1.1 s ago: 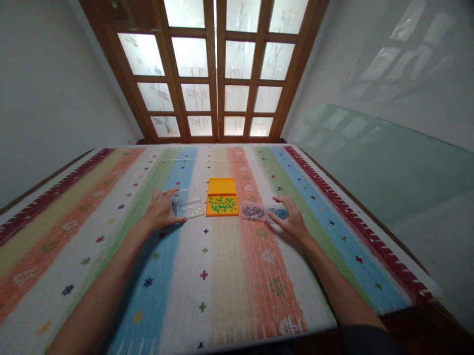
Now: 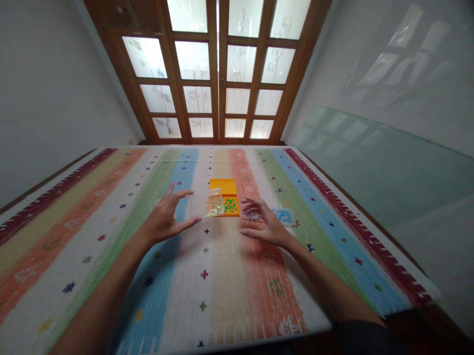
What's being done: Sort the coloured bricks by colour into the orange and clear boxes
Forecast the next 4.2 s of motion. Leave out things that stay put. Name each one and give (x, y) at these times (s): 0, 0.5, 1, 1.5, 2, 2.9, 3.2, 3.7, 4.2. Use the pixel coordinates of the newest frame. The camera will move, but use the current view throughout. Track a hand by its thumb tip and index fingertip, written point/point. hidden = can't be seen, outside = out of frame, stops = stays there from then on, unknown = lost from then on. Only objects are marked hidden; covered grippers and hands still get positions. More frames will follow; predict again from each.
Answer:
clear box of cream bricks: (207, 204) (228, 217) (235, 218) (235, 222) (234, 223) (230, 228) (232, 233) (267, 217) (285, 214)
left hand: (197, 218)/(193, 196) (214, 230)/(215, 204) (224, 234)/(225, 205) (226, 234)/(226, 215) (225, 233)/(225, 216) (222, 235)/(225, 217) (223, 243)/(227, 228) (187, 232)/(183, 208) (164, 226)/(136, 201)
right hand: (242, 231)/(244, 199) (233, 236)/(232, 200) (240, 235)/(239, 205) (241, 235)/(238, 211) (235, 234)/(229, 216) (233, 240)/(225, 221) (232, 250)/(223, 216) (265, 229)/(261, 208) (286, 222)/(280, 206)

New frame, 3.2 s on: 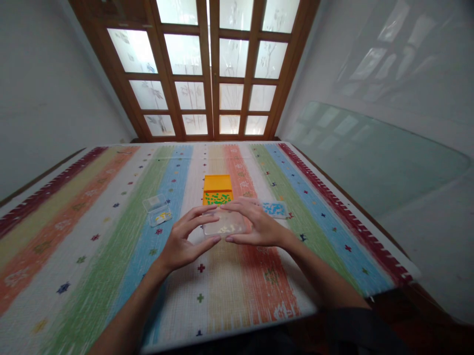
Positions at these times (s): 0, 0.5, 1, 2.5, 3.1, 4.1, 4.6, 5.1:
clear box of cream bricks: (225, 225) (261, 210) (278, 206) stops
small clear box of yellow bricks: (158, 211) (158, 211) (158, 211) (188, 212) (215, 233) (167, 214) stops
left hand: (218, 236)/(221, 221) (182, 228)/(178, 205) (159, 223)/(130, 199) (188, 222)/(178, 209) (215, 239)/(209, 230) (169, 220)/(164, 211) (202, 218)/(194, 192) (213, 212)/(207, 184)
right hand: (226, 243)/(217, 210) (259, 222)/(255, 202) (279, 215)/(274, 199) (243, 228)/(240, 200) (218, 241)/(204, 233) (229, 213)/(229, 189) (226, 217)/(224, 184) unknown

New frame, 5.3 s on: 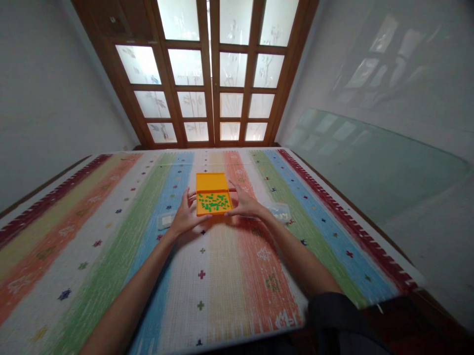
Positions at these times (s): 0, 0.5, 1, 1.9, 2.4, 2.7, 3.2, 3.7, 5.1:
clear box of purple bricks: (252, 212) (252, 212) (252, 212) (252, 212) (252, 212) (252, 212) (252, 212) (252, 212) (221, 244)
clear box of blue bricks: (279, 216) (279, 216) (279, 216) (279, 216) (279, 216) (279, 216) (279, 216) (279, 216) (231, 243)
clear box of cream bricks: (279, 210) (279, 210) (279, 210) (279, 210) (279, 210) (279, 210) (279, 210) (279, 210) (232, 236)
orange box of green bricks: (213, 196) (221, 208) (220, 210) (212, 210) (204, 208) stops
left hand: (211, 215)/(195, 186) (215, 236)/(198, 199) (217, 240)/(200, 202) (208, 225)/(196, 201) (200, 219)/(193, 206) (200, 220)/(198, 211) (198, 220)/(195, 215) (223, 223)/(224, 212) (221, 257)/(216, 221)
right hand: (225, 218)/(223, 182) (238, 190)/(233, 191) (237, 195)/(230, 193) (220, 220)/(222, 199) (211, 214)/(213, 201) (212, 214)/(213, 205) (211, 212)/(215, 205) (268, 207)/(269, 183) (236, 255)/(229, 224)

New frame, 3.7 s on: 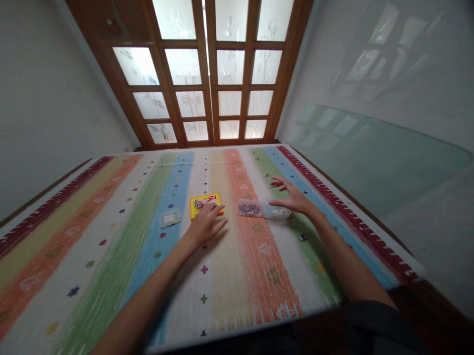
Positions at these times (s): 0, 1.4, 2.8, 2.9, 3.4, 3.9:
clear box of purple bricks: (250, 209) (222, 240) (225, 241) stops
clear box of blue bricks: (276, 213) (232, 238) (226, 237) stops
clear box of cream bricks: (276, 208) (232, 232) (226, 231) stops
small clear box of yellow bricks: (170, 218) (170, 218) (170, 218) (170, 218) (170, 219) (208, 210)
left hand: (224, 219)/(225, 209) (223, 253)/(216, 218) (218, 254)/(211, 218) (209, 250)/(206, 218) (167, 226)/(163, 217) (199, 222)/(196, 209)
right hand: (268, 203)/(268, 180) (237, 250)/(229, 220) (233, 255)/(229, 209) (233, 254)/(230, 209) (234, 256)/(229, 208) (231, 248)/(227, 216)

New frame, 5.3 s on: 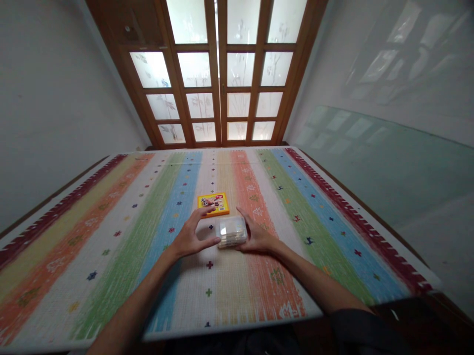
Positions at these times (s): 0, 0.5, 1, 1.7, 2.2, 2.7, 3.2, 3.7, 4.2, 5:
clear box of purple bricks: (233, 241) (233, 241) (233, 241) (231, 238) (232, 217) (227, 216) (227, 217) (246, 207) (263, 197) (277, 193)
clear box of blue bricks: (233, 237) (233, 237) (233, 237) (231, 234) (232, 213) (227, 212) (227, 213) (247, 203) (265, 194) (279, 189)
clear box of cream bricks: (233, 232) (233, 232) (233, 232) (230, 229) (233, 208) (227, 207) (228, 208) (248, 198) (266, 190) (281, 184)
small clear box of yellow bricks: (232, 226) (231, 226) (231, 225) (231, 223) (233, 202) (228, 201) (228, 201) (249, 192) (269, 184) (282, 179)
orange box of green bricks: (213, 204) (213, 204) (213, 204) (213, 205) (213, 211) (222, 220) (225, 220) (243, 209) (259, 199) (273, 196)
left hand: (219, 238)/(216, 209) (223, 236)/(224, 218) (223, 236)/(224, 218) (204, 217)/(196, 201) (209, 222)/(210, 211) (215, 227)/(215, 214) (214, 227)/(215, 213) (214, 228)/(214, 215) (214, 228)/(215, 222) (214, 228)/(216, 222)
right hand: (236, 250)/(236, 207) (236, 249)/(235, 208) (236, 249)/(236, 208) (233, 249)/(235, 206) (233, 227)/(238, 190) (228, 225)/(234, 189) (230, 232)/(234, 192) unknown

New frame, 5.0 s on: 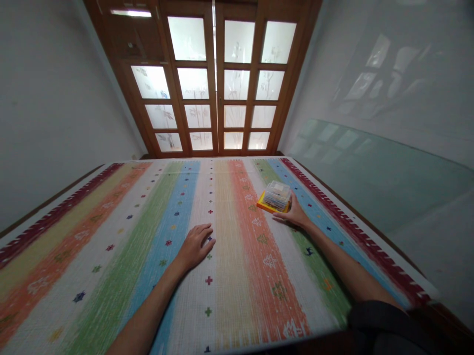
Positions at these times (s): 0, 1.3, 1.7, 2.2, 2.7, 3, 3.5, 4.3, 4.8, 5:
left hand: (213, 240)/(214, 233) (222, 246)/(222, 225) stops
right hand: (273, 213)/(284, 189) (237, 245)/(233, 227) stops

